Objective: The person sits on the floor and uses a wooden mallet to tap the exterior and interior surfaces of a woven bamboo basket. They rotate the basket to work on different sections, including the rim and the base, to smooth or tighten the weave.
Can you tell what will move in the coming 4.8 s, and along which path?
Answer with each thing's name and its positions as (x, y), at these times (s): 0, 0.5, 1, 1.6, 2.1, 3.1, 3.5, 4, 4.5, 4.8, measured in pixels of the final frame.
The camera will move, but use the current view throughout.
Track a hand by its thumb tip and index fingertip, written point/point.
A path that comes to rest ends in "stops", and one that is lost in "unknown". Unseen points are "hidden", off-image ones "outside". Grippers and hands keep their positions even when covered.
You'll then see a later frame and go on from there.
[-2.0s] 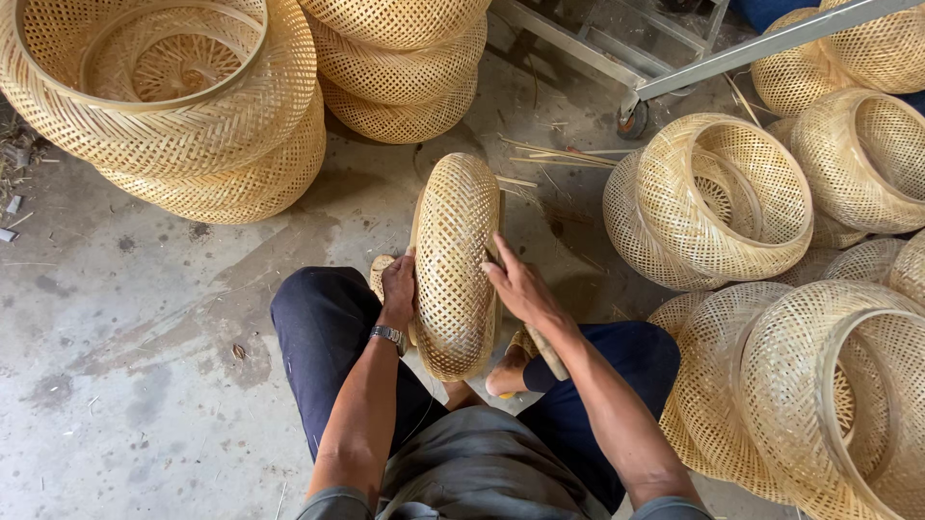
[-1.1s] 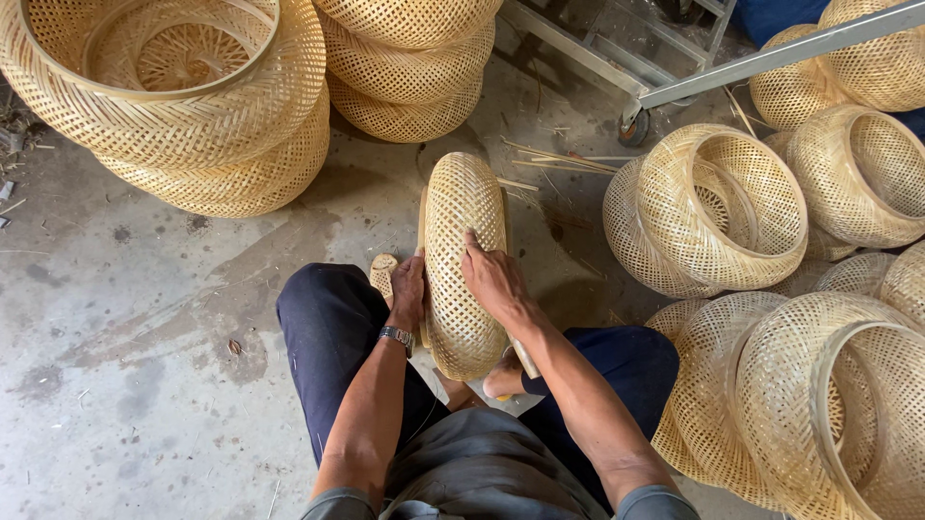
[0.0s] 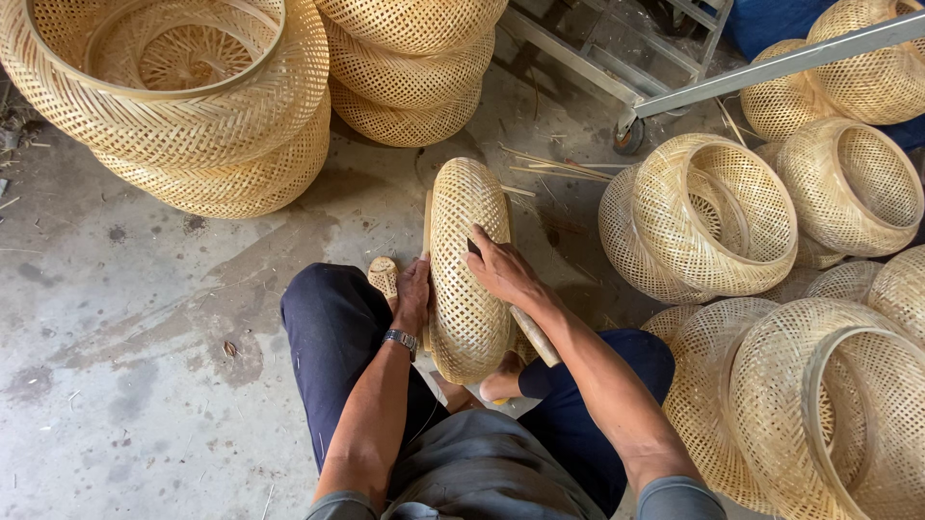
round woven bamboo basket: (470, 270) (471, 271) (470, 269) (466, 269) (469, 268) (441, 259) stops
knife with a wooden handle: (528, 326) (531, 329) (555, 315) (520, 275) hidden hidden hidden hidden (532, 339) (535, 336)
left hand: (425, 256)/(437, 262) (428, 256)/(441, 262) (425, 257)/(438, 263) (424, 258)/(434, 269) (424, 258)/(436, 267) (388, 250)/(405, 255) (392, 253)/(406, 255) (393, 251)/(408, 256) (399, 253)/(412, 253) (403, 255)/(415, 255)
right hand: (472, 255)/(482, 224) (480, 248)/(474, 226) (527, 230)/(530, 212) (489, 263)/(485, 228) (478, 248)/(468, 232) (489, 270)/(489, 243) (486, 262)/(481, 246) (496, 239)/(493, 221) (484, 260)/(492, 235) (488, 257)/(487, 241)

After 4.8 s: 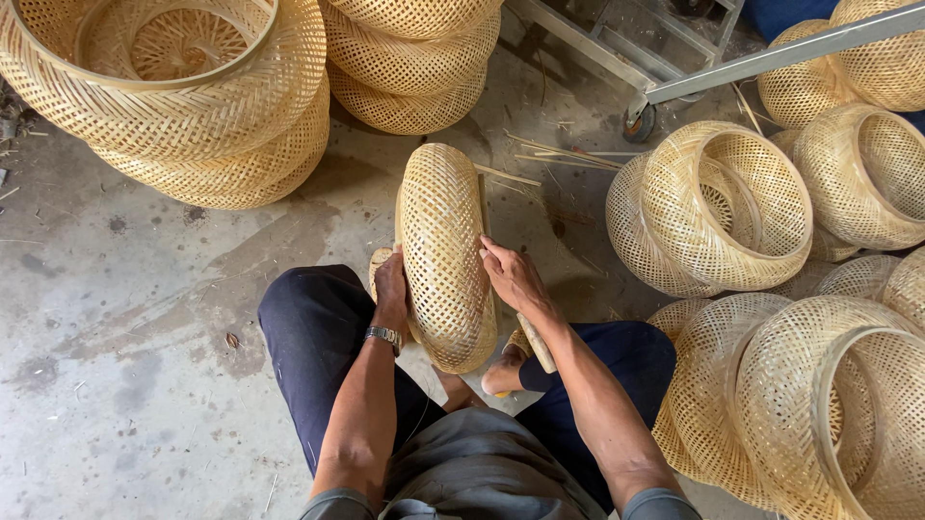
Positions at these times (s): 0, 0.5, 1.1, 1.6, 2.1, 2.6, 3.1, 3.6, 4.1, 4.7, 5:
knife with a wooden handle: (532, 334) (529, 291) hidden hidden hidden (528, 342) (545, 305) (568, 256) (568, 259) (564, 307) (562, 326)
right hand: (485, 253)/(485, 238) (519, 201)/(511, 185) (491, 264)/(492, 234) (486, 254)/(476, 234) (510, 243)/(511, 226) (522, 260)/(508, 282) (509, 260)/(520, 244) (476, 260)/(464, 228) (479, 264)/(458, 235) (501, 223)/(492, 199) (527, 244)/(527, 256)

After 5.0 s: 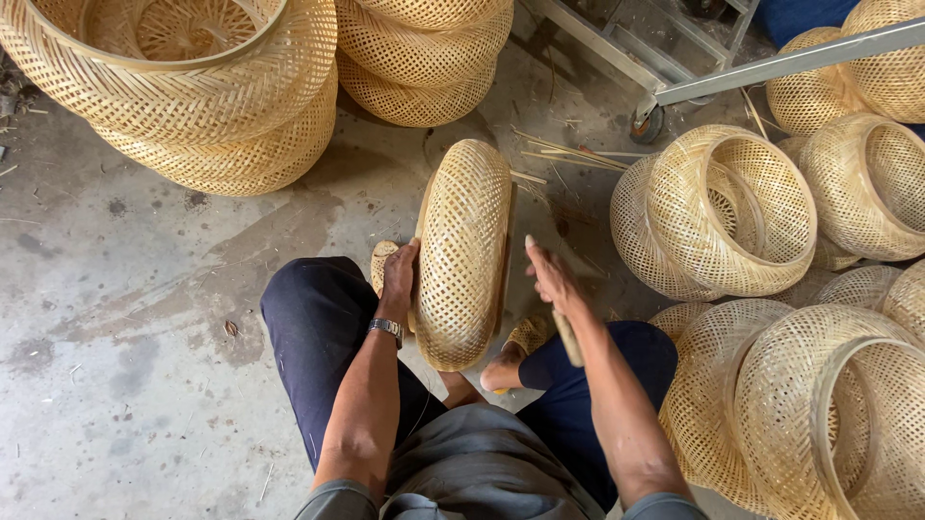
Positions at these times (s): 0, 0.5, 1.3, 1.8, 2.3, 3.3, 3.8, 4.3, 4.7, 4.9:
knife with a wooden handle: (564, 326) (541, 333) (535, 306) (536, 339) (523, 318) (518, 329) (537, 334) (543, 288) (548, 248) (547, 248)
left hand: (414, 241)/(425, 246) (422, 241)/(431, 249) (426, 244)/(435, 235) (413, 236)/(418, 228) (412, 248)/(416, 235) (399, 244)/(411, 250) (400, 246)/(408, 239) (406, 248)/(412, 241) (411, 249)/(418, 242) (412, 249)/(420, 243)
right hand: (531, 243)/(530, 255) (515, 264)/(521, 282) (521, 237)/(517, 242) (514, 276)/(512, 284) (514, 258)/(522, 275) (502, 267)/(500, 280) (513, 244)/(512, 264) (518, 213)/(515, 190) (495, 231)/(484, 193) (494, 232)/(480, 199)

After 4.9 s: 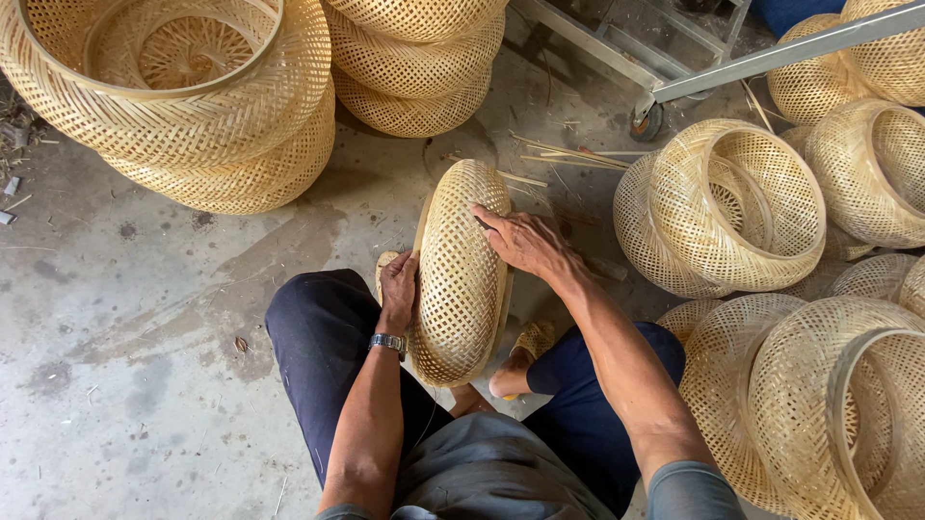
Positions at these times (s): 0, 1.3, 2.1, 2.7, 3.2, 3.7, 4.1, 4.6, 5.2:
round woven bamboo basket: (461, 272) (467, 249) (512, 223) (516, 230) (510, 243) (510, 266) (513, 262) (522, 251) (506, 228)
knife with a wooden handle: (546, 250) (587, 353) (579, 384) (554, 376) (569, 344) (588, 307) (593, 295) (597, 291) (577, 392)
left hand: (414, 256)/(422, 250) (425, 242)/(434, 236) (416, 195)/(435, 203) (418, 188)/(438, 185) (428, 174)/(446, 171) (392, 211)/(418, 203) (407, 262)/(436, 263) (433, 263)/(449, 268) (422, 229)/(439, 233)
right hand: (493, 236)/(478, 204) (583, 272)/(569, 261) (564, 318)/(550, 317) (532, 312)/(527, 304) (561, 270)/(555, 284) (596, 221)/(600, 233) (609, 211)/(611, 217) (621, 212)/(616, 211) (605, 302)/(557, 307)

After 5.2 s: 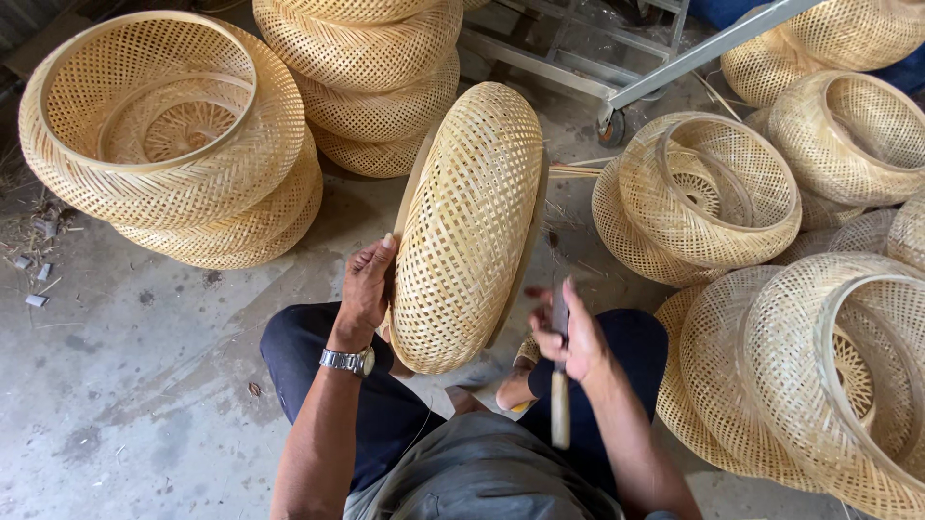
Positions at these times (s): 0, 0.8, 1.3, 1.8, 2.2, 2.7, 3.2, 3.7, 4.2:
round woven bamboo basket: (467, 228) (458, 205) (464, 205) (464, 211) (470, 227) (499, 239) (484, 242) (470, 225) (468, 234)
knife with a wooden handle: (559, 374) (559, 288) (573, 288) (622, 291) (639, 277) (646, 311) (621, 307) (596, 302) hidden
left hand: (389, 240)/(407, 242) (363, 215)/(385, 214) (364, 217)/(387, 219) (368, 219)/(390, 222) (380, 221)/(399, 228) (441, 232)/(449, 236) (406, 231)/(417, 235) (384, 236)/(397, 233) (378, 238)/(394, 240)
right hand: (571, 283)/(530, 297) (532, 282)/(540, 231) (511, 276)/(507, 203) (519, 267)/(489, 230) (543, 269)/(507, 249) (566, 286)/(560, 254) (665, 217)/(683, 183) (537, 302)/(533, 230) (522, 296)/(494, 251)

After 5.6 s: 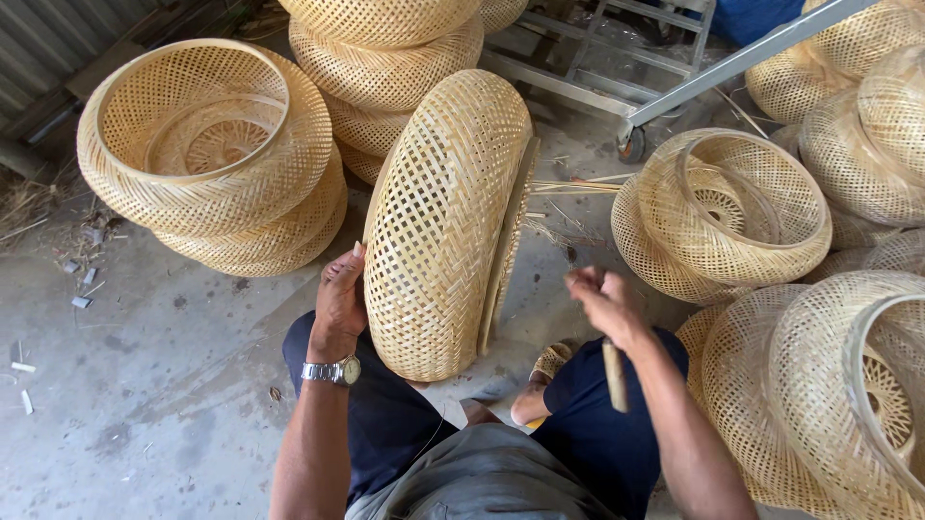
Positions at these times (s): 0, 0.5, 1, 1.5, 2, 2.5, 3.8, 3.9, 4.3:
round woven bamboo basket: (449, 225) (465, 234) (476, 238) (479, 251) (465, 248) (461, 255) stops
knife with a wooden handle: (611, 355) (544, 355) (563, 335) (563, 342) (657, 325) (623, 294) (615, 292) (614, 290) (628, 291)
left hand: (358, 249)/(376, 249) (385, 244)/(401, 245) (419, 258)/(436, 258) (429, 262)/(443, 260) (463, 271)/(471, 260) (477, 274)/(485, 267) (481, 278)/(481, 259) (480, 277)/(485, 261) (475, 277)/(477, 259)
right hand: (570, 283)/(569, 284) (520, 289)/(518, 292) (554, 266)/(543, 263) (557, 273)/(547, 268) (554, 292)/(550, 249) (510, 293)/(490, 236) (506, 279)/(485, 243) (510, 276)/(484, 245) (514, 261)/(487, 237)

